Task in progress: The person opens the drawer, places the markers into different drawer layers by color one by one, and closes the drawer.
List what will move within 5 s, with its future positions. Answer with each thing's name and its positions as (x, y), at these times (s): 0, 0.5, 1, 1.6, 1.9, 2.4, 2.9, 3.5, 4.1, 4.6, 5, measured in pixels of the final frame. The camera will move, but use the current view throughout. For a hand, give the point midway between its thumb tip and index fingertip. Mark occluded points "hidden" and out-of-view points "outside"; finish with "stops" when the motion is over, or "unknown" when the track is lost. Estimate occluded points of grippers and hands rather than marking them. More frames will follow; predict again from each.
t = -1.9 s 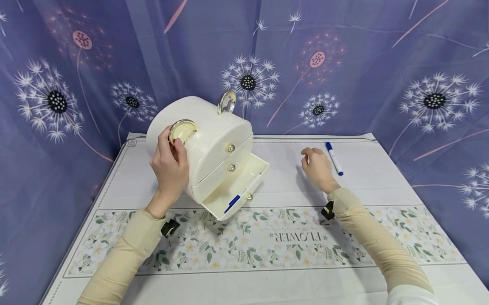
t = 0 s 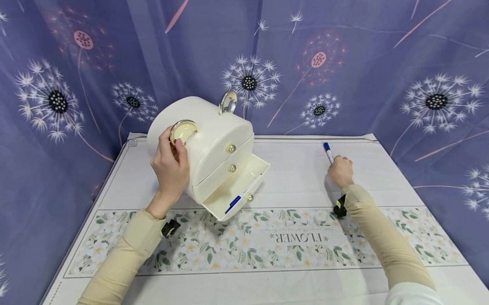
thick white marker with blue cap: (332, 159) (330, 158) (324, 155) (317, 153) (313, 152) (308, 151) (304, 150) (297, 150) (293, 149) (286, 151) (282, 155)
right hand: (337, 166) (336, 168) (334, 163) (331, 160) (327, 157) (323, 156) (320, 155) (314, 153) (311, 151) (304, 150) (299, 152)

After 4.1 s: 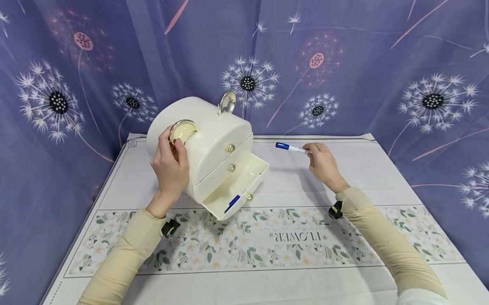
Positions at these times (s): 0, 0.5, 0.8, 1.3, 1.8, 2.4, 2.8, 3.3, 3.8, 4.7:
thick white marker with blue cap: (292, 148) (285, 151) (280, 155) (268, 162) (261, 171) (246, 184) (241, 189) (236, 192) (234, 186) (238, 185)
right hand: (310, 150) (303, 150) (297, 151) (287, 156) (280, 160) (266, 170) (258, 175) (252, 177) (255, 177) (255, 183)

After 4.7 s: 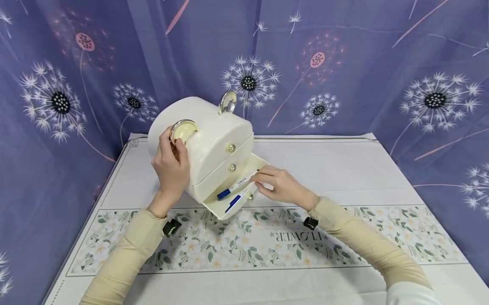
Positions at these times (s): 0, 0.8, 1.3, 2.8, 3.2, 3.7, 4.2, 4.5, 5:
thick white marker with blue cap: (238, 184) (238, 184) (238, 184) (234, 181) (234, 179) (233, 178) stops
right hand: (256, 183) (251, 202) (252, 201) (247, 197) (245, 196) (243, 195) (242, 193) stops

